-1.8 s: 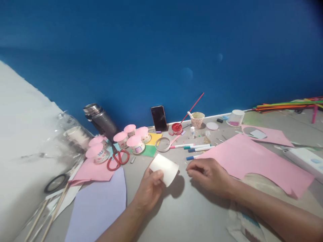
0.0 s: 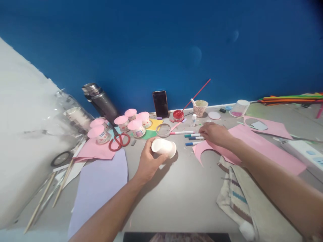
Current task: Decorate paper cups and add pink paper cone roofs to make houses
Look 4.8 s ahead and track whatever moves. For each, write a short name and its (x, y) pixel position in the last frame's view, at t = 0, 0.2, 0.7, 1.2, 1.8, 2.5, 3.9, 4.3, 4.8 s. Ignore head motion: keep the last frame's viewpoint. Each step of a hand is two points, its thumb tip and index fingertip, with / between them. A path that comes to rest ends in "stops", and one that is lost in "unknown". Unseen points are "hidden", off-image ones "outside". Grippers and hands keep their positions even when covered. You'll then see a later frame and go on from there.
white marker with lavender end: (197, 143) (197, 143) (197, 143) (197, 143) (197, 143) (197, 143) (197, 143) (198, 146) (200, 150)
left hand: (168, 154)/(159, 140) (165, 152)/(156, 140) (156, 145)/(157, 141) (161, 150)/(155, 140) (160, 151)/(156, 139) (161, 155)/(156, 135) (163, 154)/(157, 136) stops
right hand: (203, 132)/(200, 135) (203, 133)/(200, 136) (198, 131)/(196, 132) (204, 132)/(201, 132) (204, 137)/(202, 140) (200, 132)/(199, 134) (204, 142)/(202, 144) (203, 143)/(203, 144) (193, 144)/(195, 147)

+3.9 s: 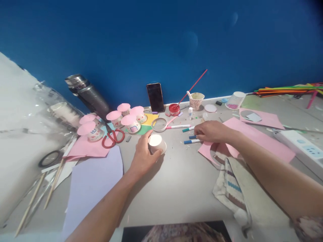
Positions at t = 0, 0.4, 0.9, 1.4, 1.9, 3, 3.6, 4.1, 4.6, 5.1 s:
white paper cup: (157, 144) (157, 143) (158, 143) (158, 143) (156, 144) (156, 144) (160, 146) (163, 148) (165, 150) (165, 153)
white marker with lavender end: (196, 141) (196, 143) (197, 145) (197, 148) (174, 169) (195, 132) (196, 139) (173, 161) stops
blue marker cap: (188, 142) (188, 142) (188, 142) (189, 149) (161, 170) (140, 155) (138, 156) stops
left hand: (159, 149)/(152, 131) (159, 149)/(153, 131) (160, 148)/(155, 131) (159, 148)/(155, 132) (168, 170)/(172, 155) (150, 154)/(146, 141) (153, 139)/(164, 134) (158, 141)/(170, 139) (159, 144)/(171, 143) (162, 147)/(169, 144)
right hand: (200, 136)/(198, 137) (199, 136)/(199, 137) (189, 137)/(191, 140) (201, 148)/(202, 147) (179, 167)/(179, 168) (189, 129)/(189, 134) (191, 133)/(192, 136) (183, 154)/(185, 154) (183, 153)/(183, 152) (183, 154)/(182, 154)

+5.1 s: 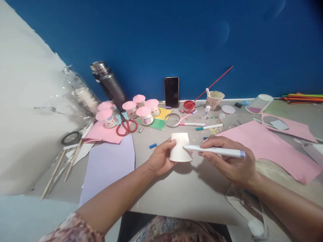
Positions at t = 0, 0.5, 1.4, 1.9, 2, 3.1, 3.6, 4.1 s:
white marker with lavender end: (215, 151) (214, 152) (214, 152) (216, 152) (216, 151) (216, 154) (216, 160) (215, 156)
right hand: (202, 150)/(200, 150) (202, 150)/(201, 151) (202, 150)/(201, 152) (204, 150)/(202, 151) (205, 150)/(202, 151) (204, 154)/(203, 156) (204, 160)/(202, 163) (203, 156)/(200, 156)

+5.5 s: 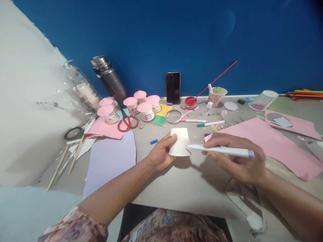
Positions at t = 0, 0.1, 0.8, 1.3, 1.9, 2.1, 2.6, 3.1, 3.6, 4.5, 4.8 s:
white paper cup: (180, 142) (180, 142) (179, 142) (181, 143) (182, 143) (183, 143) (184, 142) (184, 142) (186, 142) stops
white marker with lavender end: (221, 151) (224, 146) (218, 153) (219, 154) (218, 162) (217, 162) (220, 160) (223, 157) (225, 157) (230, 155) (230, 155)
left hand: (180, 134)/(183, 133) (179, 134)/(183, 133) (179, 134)/(184, 134) (180, 136)/(185, 129) (180, 136)/(186, 131) (181, 137)/(187, 130) (181, 137)/(186, 131) (181, 139)/(184, 128) (181, 140)/(183, 128) (183, 144)/(182, 130) (183, 145)/(182, 131)
right hand: (207, 152)/(205, 152) (208, 147)/(206, 148) (205, 154)/(204, 157) (206, 154)/(201, 155) (203, 160)/(199, 159) (203, 159)/(199, 160) (204, 157)/(201, 156) (205, 154)/(205, 153) (207, 152)/(208, 151) (209, 149)/(212, 151) (209, 149)/(212, 151)

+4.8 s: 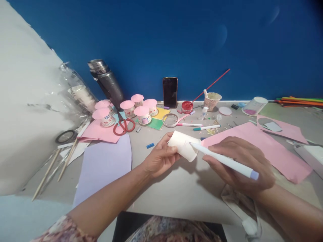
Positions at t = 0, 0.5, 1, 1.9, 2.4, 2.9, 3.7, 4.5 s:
white paper cup: (184, 146) (184, 146) (185, 147) (185, 148) (185, 149) (184, 151) (184, 155) (185, 155)
left hand: (179, 149)/(178, 136) (180, 149)/(179, 137) (180, 150)/(179, 137) (181, 149)/(179, 138) (181, 150)/(181, 139) (181, 149)/(183, 141) (182, 149)/(185, 144) (182, 150)/(185, 145)
right hand: (205, 153)/(208, 155) (204, 157)/(206, 158) (204, 157)/(205, 158) (203, 161)/(204, 160) (203, 160)/(203, 160) (206, 159)/(206, 161) (205, 160)/(204, 162) (205, 163)/(203, 164)

